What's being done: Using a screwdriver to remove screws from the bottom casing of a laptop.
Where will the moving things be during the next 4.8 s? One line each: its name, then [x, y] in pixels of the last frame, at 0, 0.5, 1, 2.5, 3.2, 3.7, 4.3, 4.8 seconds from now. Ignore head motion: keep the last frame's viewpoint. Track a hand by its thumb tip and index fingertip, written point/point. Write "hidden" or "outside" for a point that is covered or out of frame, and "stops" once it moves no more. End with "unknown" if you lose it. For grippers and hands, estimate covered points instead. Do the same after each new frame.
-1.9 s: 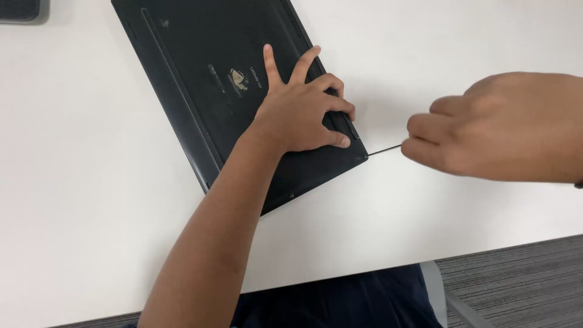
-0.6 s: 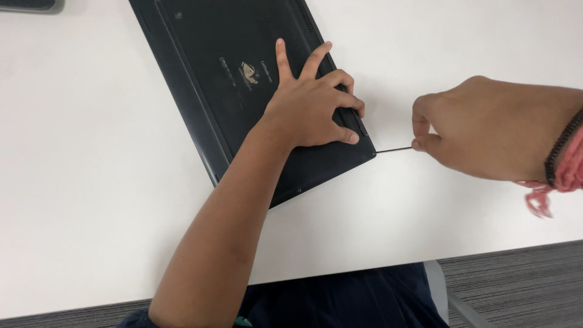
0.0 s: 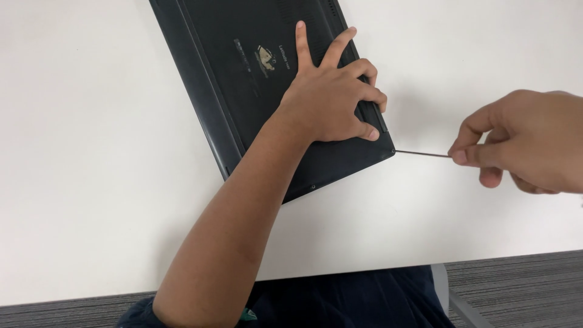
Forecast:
blue-handled screwdriver: [448, 157] [431, 151] [437, 143] [458, 149] [464, 145] [444, 151] [455, 137] [461, 133]
left hand: [375, 141]/[380, 113] [377, 141]/[380, 112] [376, 138]/[381, 112] [418, 159]/[420, 148] [424, 155]/[427, 148] [420, 159]/[419, 153] [419, 157]/[418, 150] [422, 166]/[431, 144]
right hand: [465, 159]/[476, 164] [471, 165]/[481, 161] [457, 145]/[456, 143] [472, 157]/[489, 155] [498, 154]/[497, 146] [462, 151]/[486, 140] [471, 128]/[489, 132] [480, 132]/[490, 123]

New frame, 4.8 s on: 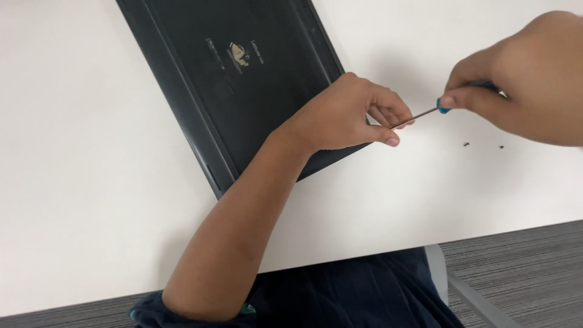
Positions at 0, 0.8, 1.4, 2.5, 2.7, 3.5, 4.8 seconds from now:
blue-handled screwdriver: [434, 109] [431, 133] [434, 127] [417, 115] [414, 113] [421, 108] [413, 116]
left hand: [399, 144]/[406, 122] [388, 139]/[389, 131] [390, 146]/[392, 133] [389, 138]/[382, 134] [388, 136]/[383, 132] [383, 138]/[383, 133] [383, 138]/[380, 135]
right hand: [452, 106]/[462, 97] [442, 132]/[465, 141] [449, 121]/[454, 116] [464, 103]/[438, 100] [445, 120]/[458, 96] [440, 109]/[454, 96] [445, 120]/[421, 101]

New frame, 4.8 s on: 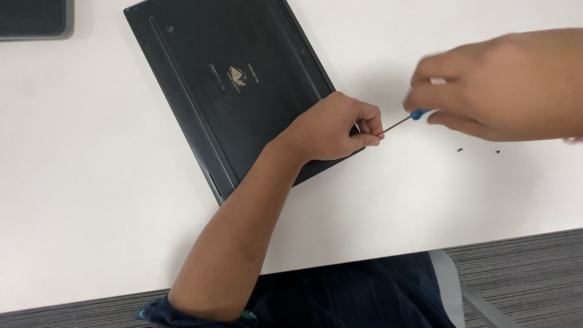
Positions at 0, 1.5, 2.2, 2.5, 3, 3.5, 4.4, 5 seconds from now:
blue-handled screwdriver: [407, 118] [428, 136] [386, 145] [416, 135] [416, 139] [449, 157] [411, 147] [441, 152]
black Latitude laptop: [237, 79] [237, 79] [237, 79] [237, 79] [237, 79] [237, 79] [310, 80] [316, 81]
left hand: [378, 142]/[375, 139] [343, 97]/[383, 53] [353, 91]/[378, 64] [354, 93]/[383, 63] [358, 92]/[388, 64] [343, 134]/[354, 108] [337, 193]/[298, 146] [367, 197]/[344, 147]
right hand: [440, 121]/[415, 104] [443, 126]/[457, 129] [437, 149]/[452, 147] [425, 143]/[447, 127] [420, 134]/[457, 144] [453, 149]/[448, 170] [409, 165]/[397, 143] [447, 168]/[451, 139]

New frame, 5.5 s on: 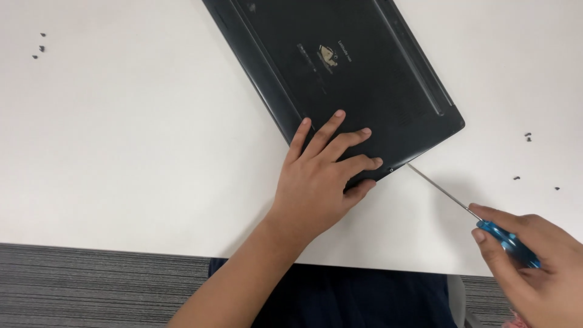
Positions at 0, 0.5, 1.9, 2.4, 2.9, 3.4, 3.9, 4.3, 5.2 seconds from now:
blue-handled screwdriver: [472, 213] [460, 212] [459, 194] [455, 198] [453, 196] [428, 171] [436, 171] [436, 174] [446, 168]
left hand: [374, 187]/[374, 171] [372, 185]/[372, 171] [373, 183]/[371, 170] [373, 183]/[371, 169] [374, 183]/[372, 168] [374, 182]/[375, 167] [375, 179]/[375, 164] [375, 178]/[374, 164] [378, 175]/[376, 162]
right hand: [474, 233]/[479, 214] [468, 240]/[466, 218] [488, 228]/[466, 199] [484, 232]/[462, 201] [494, 227]/[462, 196] [505, 210]/[452, 170] [526, 209]/[455, 168] [515, 201]/[454, 169] [506, 187]/[460, 165]

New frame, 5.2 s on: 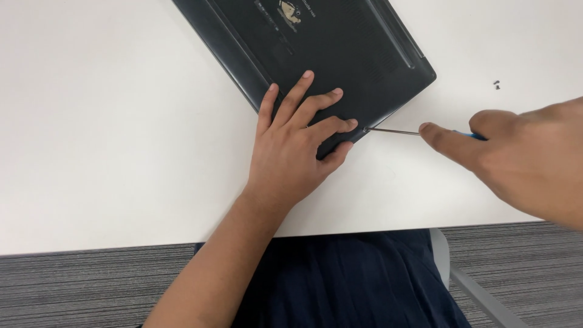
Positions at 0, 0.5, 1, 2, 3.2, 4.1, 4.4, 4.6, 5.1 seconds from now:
blue-handled screwdriver: [418, 134] [397, 130] [404, 125] hidden [414, 123] [416, 122] [422, 121] [447, 97] [457, 135]
left hand: [351, 148]/[346, 135] [349, 147]/[347, 133] [379, 137]/[387, 109] [413, 141]/[418, 126] [412, 132]/[405, 121] [406, 126]/[403, 119] [409, 128]/[408, 120] [404, 118]/[417, 104] [355, 88]/[397, 59]
right hand: [476, 147]/[431, 129] [457, 142]/[414, 118] [457, 120]/[433, 122] [477, 153]/[445, 130] [452, 125]/[450, 112] [460, 118]/[447, 104] [480, 128]/[437, 100] [470, 114]/[464, 90] [469, 158]/[464, 137]

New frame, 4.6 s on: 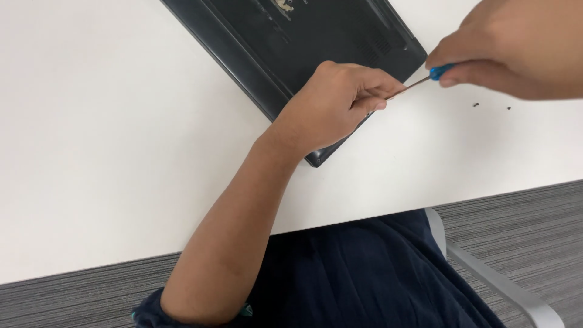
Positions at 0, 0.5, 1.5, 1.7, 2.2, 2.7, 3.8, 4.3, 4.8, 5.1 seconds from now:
blue-handled screwdriver: [426, 78] [439, 112] [414, 71] [454, 45] [443, 45] [467, 49] [462, 24] [483, 146] [480, 153] [474, 148]
left hand: [389, 97]/[399, 83] [340, 70]/[376, 38] [370, 158]/[328, 65] [371, 158]/[328, 65] [370, 158]/[327, 66] [363, 158]/[342, 84] [357, 162]/[318, 75] [349, 155]/[332, 91] stops
right hand: [449, 91]/[442, 71] [453, 132]/[446, 114] [402, 99]/[400, 76] [424, 75]/[421, 57] [414, 83]/[410, 61] [438, 84]/[432, 64] [429, 79]/[420, 61] [517, 163]/[520, 158] [516, 182]/[512, 172] [503, 178]/[509, 177]

